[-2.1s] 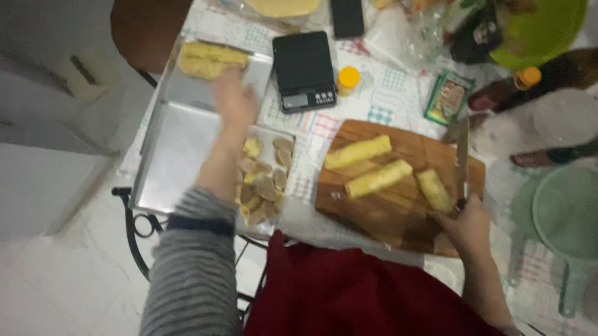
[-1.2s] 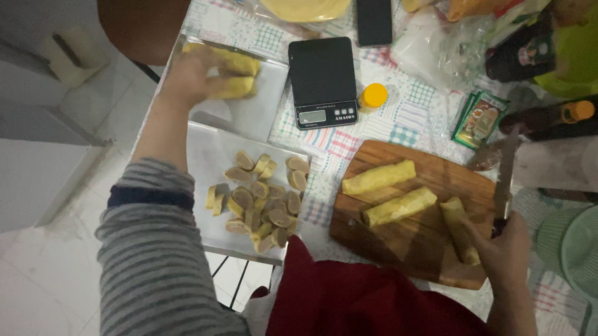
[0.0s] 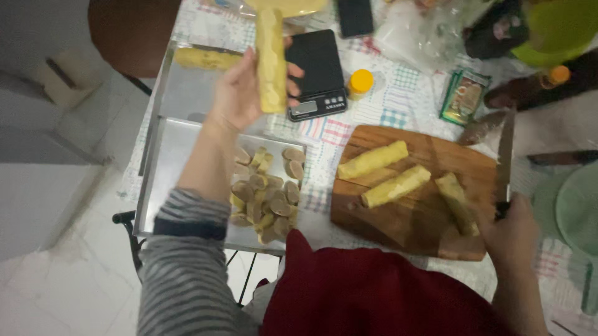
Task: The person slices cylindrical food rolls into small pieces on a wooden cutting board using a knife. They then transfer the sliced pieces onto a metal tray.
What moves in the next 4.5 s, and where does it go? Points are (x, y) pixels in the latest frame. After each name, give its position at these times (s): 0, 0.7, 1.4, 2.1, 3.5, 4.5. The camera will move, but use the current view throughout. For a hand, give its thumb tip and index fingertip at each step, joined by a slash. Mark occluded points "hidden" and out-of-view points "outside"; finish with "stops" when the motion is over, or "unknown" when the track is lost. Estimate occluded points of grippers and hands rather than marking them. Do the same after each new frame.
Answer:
kitchen knife with black handle: (505, 168) (538, 209) (510, 197) (556, 222) (575, 257) (524, 170)
long yellow food roll: (271, 62) (300, 76) (259, 89) (467, 222) (477, 233) (304, 86)
yellow food roll with meat filling: (458, 203) (458, 203) (458, 203) (458, 203) (458, 203) (465, 192)
left hand: (253, 52)/(289, 44) (294, 93)/(290, 68) (253, 109)/(245, 78) (444, 209)/(464, 189) (460, 253)/(477, 222) (292, 97)/(290, 84)
right hand: (469, 206)/(500, 209) (503, 237)/(530, 236) (476, 235)/(509, 222) (503, 257)/(529, 249) (527, 275)/(545, 275) (503, 218)/(517, 191)

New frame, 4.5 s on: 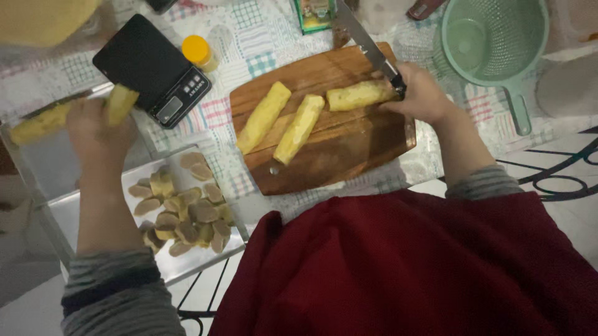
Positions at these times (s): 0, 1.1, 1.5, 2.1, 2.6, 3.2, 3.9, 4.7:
kitchen knife with black handle: (371, 51) (409, 108) (404, 111) (401, 109) (397, 105) (392, 106) (394, 108) (396, 112)
long yellow food roll: (119, 105) (124, 134) stops
left hand: (124, 120)/(110, 110) (379, 109)/(383, 80) (383, 118)/(382, 83) (385, 110)/(387, 85) (385, 110)/(387, 84) (389, 109)/(388, 84) (385, 114)/(386, 84) (383, 117)/(383, 90)
right hand: (381, 110)/(378, 76) (409, 146)/(416, 148) (407, 147)/(415, 143) (402, 143)/(409, 149) (398, 134)/(404, 142) (392, 135)/(397, 145) (399, 139)/(404, 150) (400, 145)/(408, 153)

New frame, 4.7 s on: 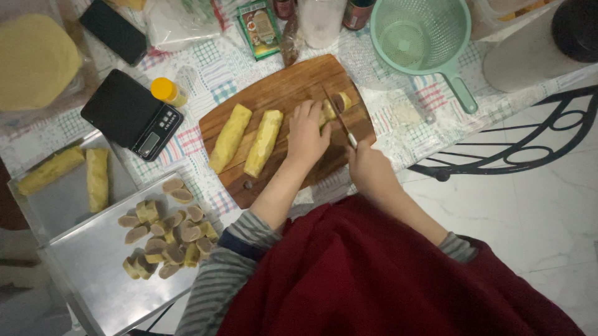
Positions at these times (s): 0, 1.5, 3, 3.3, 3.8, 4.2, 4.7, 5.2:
kitchen knife with black handle: (340, 119) (333, 122) (330, 126) (330, 125) (326, 123) (328, 120) (335, 128) (339, 127)
left hand: (328, 126)/(321, 103) (328, 123)/(321, 104) (320, 126)/(314, 108) (320, 126)/(315, 113) (321, 124)/(315, 112) (322, 124)/(316, 110) (332, 113)/(326, 96) (333, 105)/(328, 88)
right hand: (350, 149)/(361, 155) (342, 147)/(350, 156) (340, 155)/(351, 162) (336, 153)/(347, 161) (334, 147)/(343, 155) (338, 144)/(348, 152) (338, 141)/(350, 146) (341, 139)/(354, 144)

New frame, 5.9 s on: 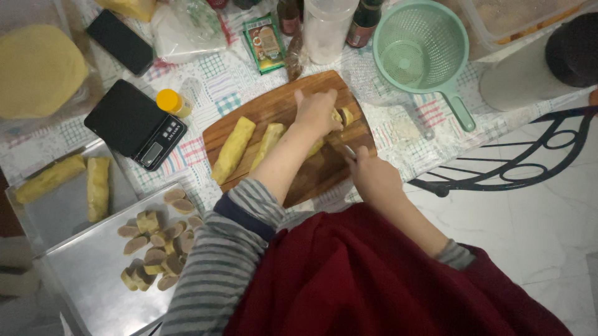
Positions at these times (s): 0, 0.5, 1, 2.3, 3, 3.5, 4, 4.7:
kitchen knife with black handle: (339, 143) (385, 127) (318, 86) (327, 139) (326, 140) (323, 134) (327, 136) (333, 137)
yellow food roll with meat filling: (314, 147) (314, 147) (306, 145) (305, 133) (306, 135) stops
pair of roll slices: (342, 117) (342, 117) (327, 116) (323, 93) stops
left hand: (339, 128)/(332, 105) (315, 111)/(309, 95) (315, 157)/(308, 127) (319, 141)/(308, 121) (318, 139)/(309, 121) (318, 137)/(309, 119) (319, 137)/(308, 119) (317, 146)/(306, 123)
right hand: (348, 159)/(363, 160) (387, 166)/(404, 164) (327, 127)/(339, 119) (343, 160)/(351, 166) (337, 160)/(349, 167) (331, 151)/(342, 164) (339, 157)/(348, 169) (345, 155)/(357, 166)

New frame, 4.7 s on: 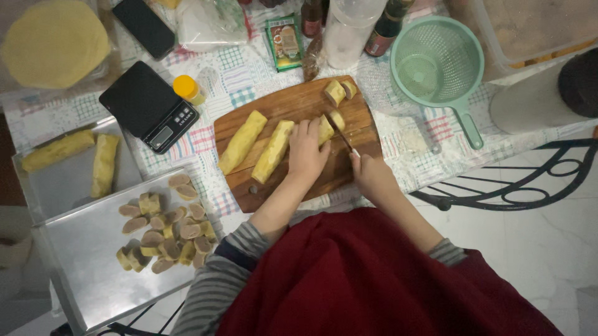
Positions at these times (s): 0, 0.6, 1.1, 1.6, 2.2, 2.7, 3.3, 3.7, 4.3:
left hand: (327, 143)/(318, 119) (330, 140)/(323, 119) (330, 138)/(323, 121) (331, 137)/(324, 120) (332, 138)/(323, 118) (328, 140)/(343, 121) (323, 138)/(322, 111) (324, 145)/(318, 125) (325, 144)/(320, 129)
right hand: (353, 156)/(362, 168) (353, 160)/(362, 172) (348, 161)/(357, 175) (347, 158)/(355, 173) (347, 153)/(355, 166) (353, 151)/(365, 164) (352, 156)/(361, 167) (346, 165)/(356, 178) (341, 163)/(350, 178)

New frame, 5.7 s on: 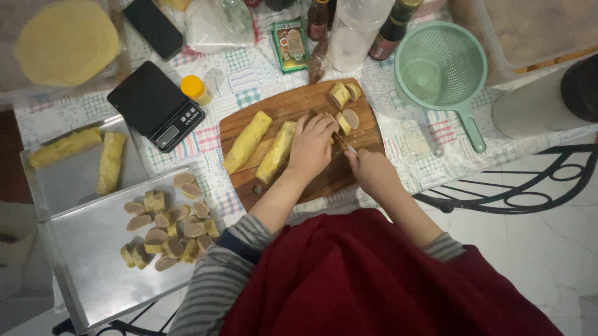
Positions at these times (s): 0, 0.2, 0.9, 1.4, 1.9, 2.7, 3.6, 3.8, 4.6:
kitchen knife with black handle: (342, 143) (342, 147) (334, 147) (330, 148) (331, 148) (337, 155) (322, 72) (319, 71) (353, 121)
small bunch of roll slices: hidden hidden (328, 126) (328, 126) (328, 126) (328, 126) (331, 119) (324, 106) (315, 106)
left hand: (326, 141)/(335, 125) (325, 141)/(336, 124) (324, 147)/(318, 131) (325, 147)/(318, 134) (323, 144)/(317, 135) (321, 151)/(331, 126) (337, 131)/(329, 105) (329, 118)/(322, 93) (294, 155)/(280, 135)
right hand: (348, 152)/(360, 165) (349, 157)/(361, 168) (345, 169)/(354, 182) (337, 164)/(346, 179) (339, 165)/(348, 180) (343, 167)/(357, 174) (345, 96)/(339, 79) (344, 98)/(342, 84) (345, 144)/(358, 133)

